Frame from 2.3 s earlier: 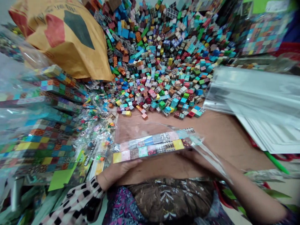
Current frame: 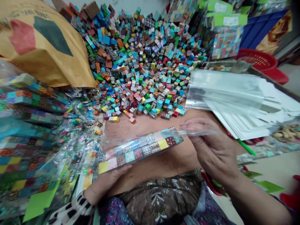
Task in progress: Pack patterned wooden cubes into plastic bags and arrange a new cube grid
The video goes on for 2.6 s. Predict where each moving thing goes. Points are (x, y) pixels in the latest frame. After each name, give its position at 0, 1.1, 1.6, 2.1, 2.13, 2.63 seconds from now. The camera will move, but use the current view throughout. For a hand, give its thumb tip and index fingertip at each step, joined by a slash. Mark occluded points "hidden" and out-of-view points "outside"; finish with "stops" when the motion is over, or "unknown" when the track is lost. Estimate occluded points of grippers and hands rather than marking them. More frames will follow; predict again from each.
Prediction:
clear plastic bag: (146, 137) (145, 138) (145, 138) (143, 135) stops
left hand: (128, 166)/(129, 167) (122, 169)/(127, 169) (126, 167)/(127, 164) (121, 168)/(125, 166) (121, 168)/(125, 167) (126, 166)/(128, 168)
right hand: (189, 134)/(180, 134) (186, 133)/(175, 132) (193, 128)/(184, 129) (177, 136)/(176, 135) (177, 135)/(177, 135) (181, 124)/(182, 130)

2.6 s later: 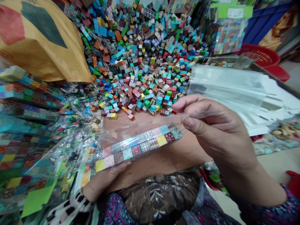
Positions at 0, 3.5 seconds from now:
clear plastic bag: (142, 129) (138, 138)
left hand: (124, 163)/(127, 165) (118, 164)/(123, 162)
right hand: (181, 120)/(183, 127) (170, 139)/(161, 136)

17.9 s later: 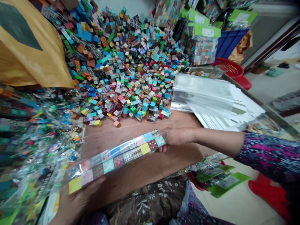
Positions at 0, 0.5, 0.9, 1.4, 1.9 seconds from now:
grid of patterned wooden cubes: (118, 159) (119, 159) (120, 159) (123, 157) (132, 153)
clear plastic bag: (120, 149) (120, 149) (122, 149) (124, 146) (131, 144)
right hand: (155, 144)/(155, 151) (152, 145)/(158, 150) (156, 147)/(155, 150) (154, 147)/(154, 151) (157, 152)/(156, 153)

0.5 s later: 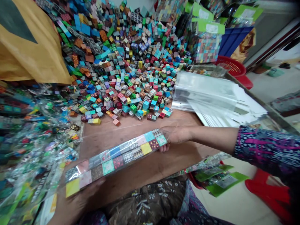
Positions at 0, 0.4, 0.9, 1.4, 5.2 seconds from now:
grid of patterned wooden cubes: (118, 159) (120, 159) (123, 157) (132, 153) (132, 157)
clear plastic bag: (120, 149) (121, 148) (124, 146) (131, 143) (131, 144)
right hand: (153, 144)/(158, 150) (156, 147)/(156, 150) (154, 147)/(154, 151) (157, 152)/(156, 153) (164, 148)/(153, 136)

